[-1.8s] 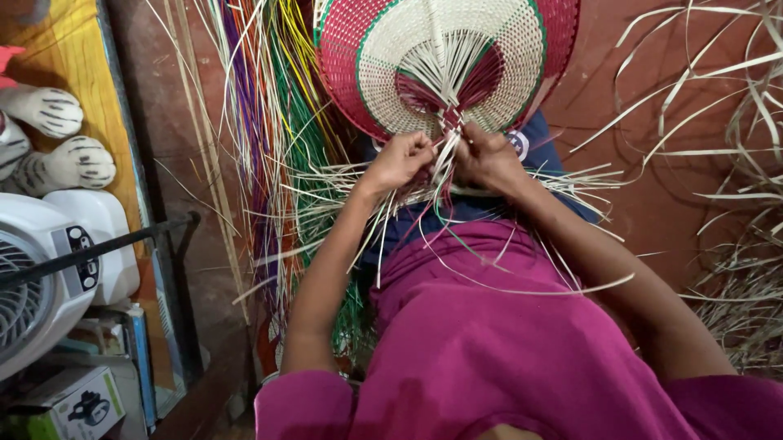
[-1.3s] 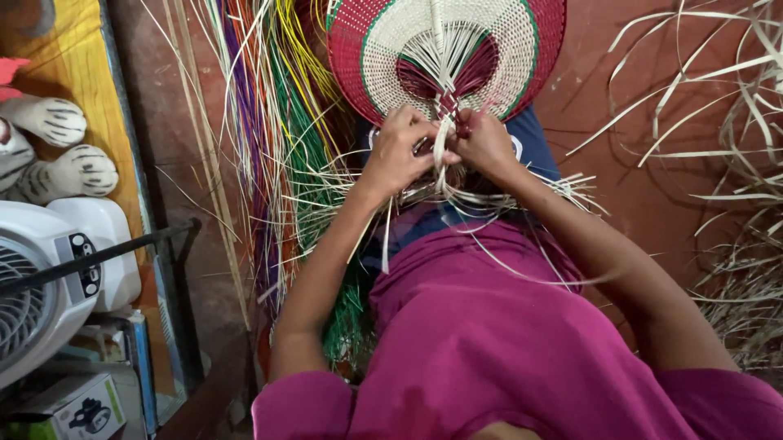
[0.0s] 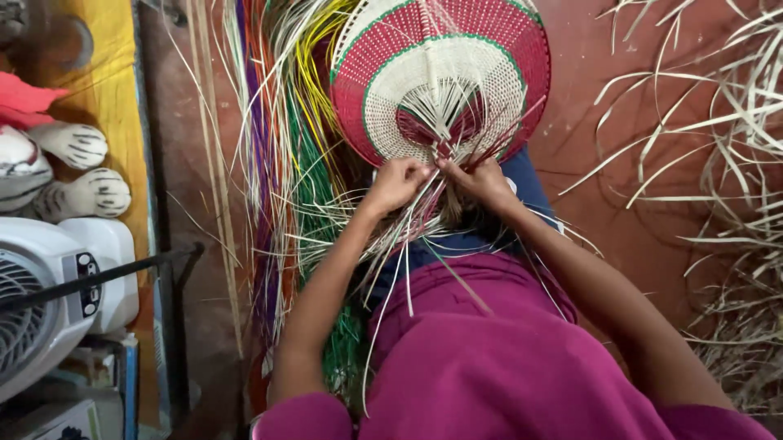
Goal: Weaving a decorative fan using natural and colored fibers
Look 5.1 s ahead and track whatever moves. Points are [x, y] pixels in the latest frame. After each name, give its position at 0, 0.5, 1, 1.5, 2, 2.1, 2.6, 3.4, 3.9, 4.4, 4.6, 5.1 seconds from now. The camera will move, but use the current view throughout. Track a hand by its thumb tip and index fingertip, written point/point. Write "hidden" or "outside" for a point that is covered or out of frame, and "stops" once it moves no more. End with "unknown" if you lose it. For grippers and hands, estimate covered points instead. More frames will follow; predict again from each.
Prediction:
red and cream woven fan: [438, 79] [439, 86] [442, 94] [431, 105] [459, 101] [457, 104] [468, 96] [455, 95] [467, 98] [463, 99] [463, 97] [454, 97]
left hand: [428, 173]/[428, 174] [465, 219]/[461, 219] [453, 177]/[439, 191] [443, 205]/[435, 196] [458, 192]/[451, 187] [459, 198]/[449, 195] [471, 196]/[456, 184] [439, 206]/[451, 183] [446, 210]/[457, 189] [451, 214]/[448, 197] [467, 191]/[461, 194] [459, 195]/[459, 191]
right hand: [440, 168]/[456, 173] [434, 186]/[443, 182] [451, 196]/[447, 189] [455, 206]/[441, 200] [463, 202]/[450, 196] [462, 204]/[450, 197] [471, 193]/[465, 188] [471, 202]/[468, 187] [483, 206]/[474, 195] [476, 204]/[467, 190] [475, 203]/[470, 185] [511, 229]/[492, 190]

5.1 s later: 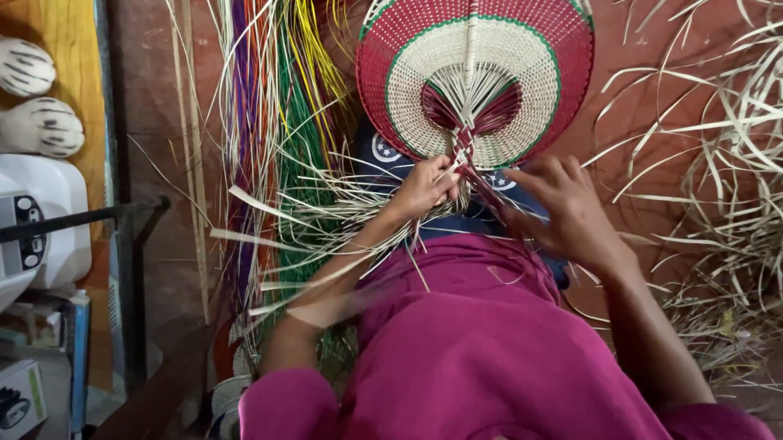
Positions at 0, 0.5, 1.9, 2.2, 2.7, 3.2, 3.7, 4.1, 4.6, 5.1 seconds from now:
left hand: [459, 176]/[459, 172] [457, 177]/[456, 183] [460, 166]/[452, 185] [468, 166]/[459, 178] [453, 170]/[451, 182] [457, 164]/[447, 186] [468, 166]/[461, 185] [460, 179]/[454, 180] [450, 181]/[452, 174] [460, 179]/[459, 180]
right hand: [515, 216]/[503, 174] [464, 189]/[479, 187] [469, 179]/[471, 172] [482, 187]/[492, 185] [463, 162]/[455, 167] [472, 170]/[468, 167] [474, 200]/[474, 218] [451, 213]/[464, 211] [468, 172]/[471, 170] [476, 178]/[475, 180]

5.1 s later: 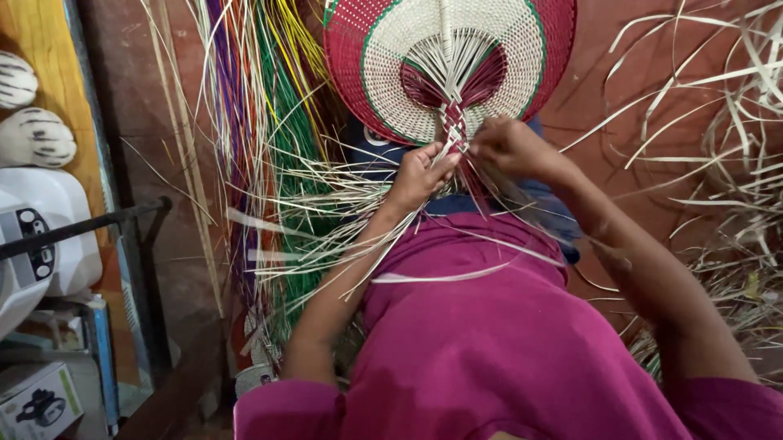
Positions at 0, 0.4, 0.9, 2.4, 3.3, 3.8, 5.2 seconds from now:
red and cream woven fan: [449, 42] [447, 39] [452, 38] [445, 43] [438, 43] [442, 41] [477, 41]
left hand: [458, 157]/[457, 159] [460, 154]/[457, 158] [465, 157]/[463, 148] [446, 160]/[446, 169] [434, 164]/[431, 160] [437, 165]/[439, 154] [443, 128]/[442, 140]
right hand: [475, 155]/[474, 156] [461, 174]/[461, 163] [489, 185]/[498, 156] [458, 164]/[460, 129] [447, 157]/[454, 128] [452, 134]/[455, 134] [451, 171]/[461, 182]

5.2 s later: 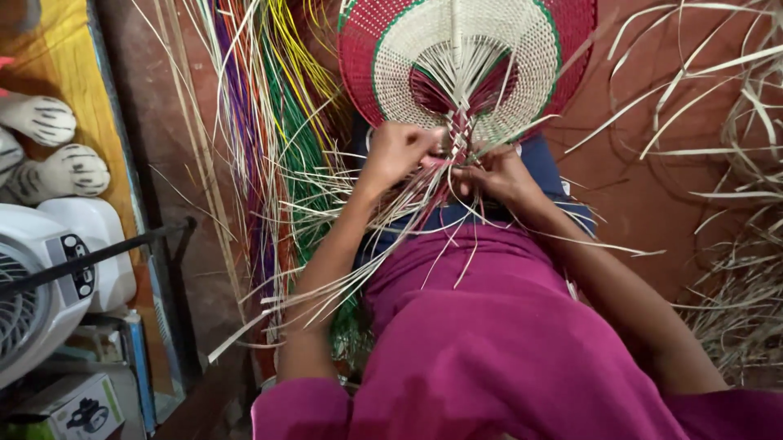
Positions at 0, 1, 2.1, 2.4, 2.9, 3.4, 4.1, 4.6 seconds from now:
red and cream woven fan: [461, 46] [460, 46] [456, 56] [449, 64] [457, 64] [459, 59] [481, 57] [483, 47]
left hand: [435, 134]/[435, 146] [458, 163]/[453, 156] [449, 176]/[450, 175] [446, 187]/[447, 186] [474, 166]/[453, 171] [472, 163]/[458, 169] [475, 165]/[463, 171] [460, 159]/[464, 171]
right hand: [447, 176]/[458, 186] [464, 179]/[458, 179] [471, 179]/[464, 180] [473, 189]/[463, 189] [477, 197]/[468, 188] [478, 212]/[475, 212] [472, 221]/[482, 221] [613, 107]/[616, 114]

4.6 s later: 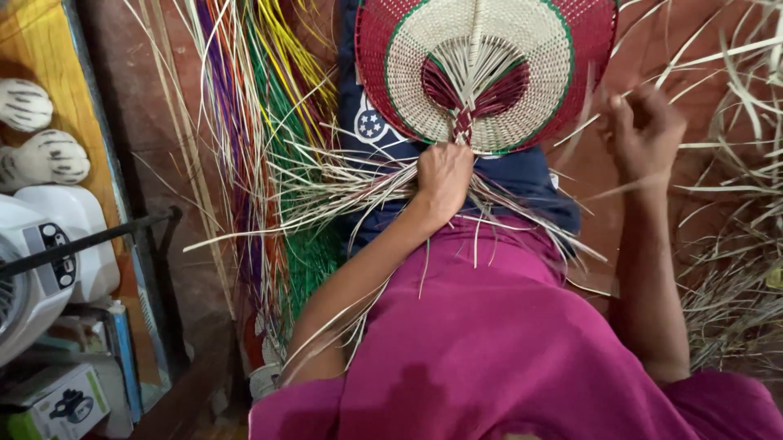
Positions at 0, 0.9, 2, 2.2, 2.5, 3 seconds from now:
red and cream woven fan: [477, 44] outside outside outside outside outside
left hand: [452, 156]/[457, 169] outside/[392, 13] [390, 104]/[370, 73] [376, 103]/[366, 77] [369, 89]/[375, 67] [332, 59]/[347, 35]
right hand: [604, 107]/[607, 114] outside [411, 107]/[378, 45] [405, 106]/[370, 52] [395, 100]/[358, 51] [388, 131]/[374, 86]

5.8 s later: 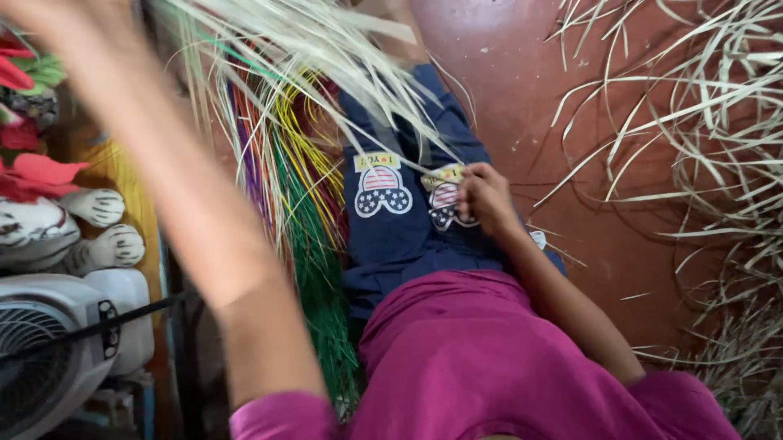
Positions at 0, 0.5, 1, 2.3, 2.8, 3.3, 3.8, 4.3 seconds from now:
red and cream woven fan: hidden [467, 119] [425, 219] [393, 207] [400, 196] [412, 185] [418, 187] [415, 194]
right hand: [466, 182]/[465, 169] [510, 162]/[550, 37] [419, 172]/[412, 170] [344, 153]/[358, 151] [366, 121]/[373, 113] [443, 47]/[443, 39] [448, 76]/[431, 41] [407, 126]/[410, 113]

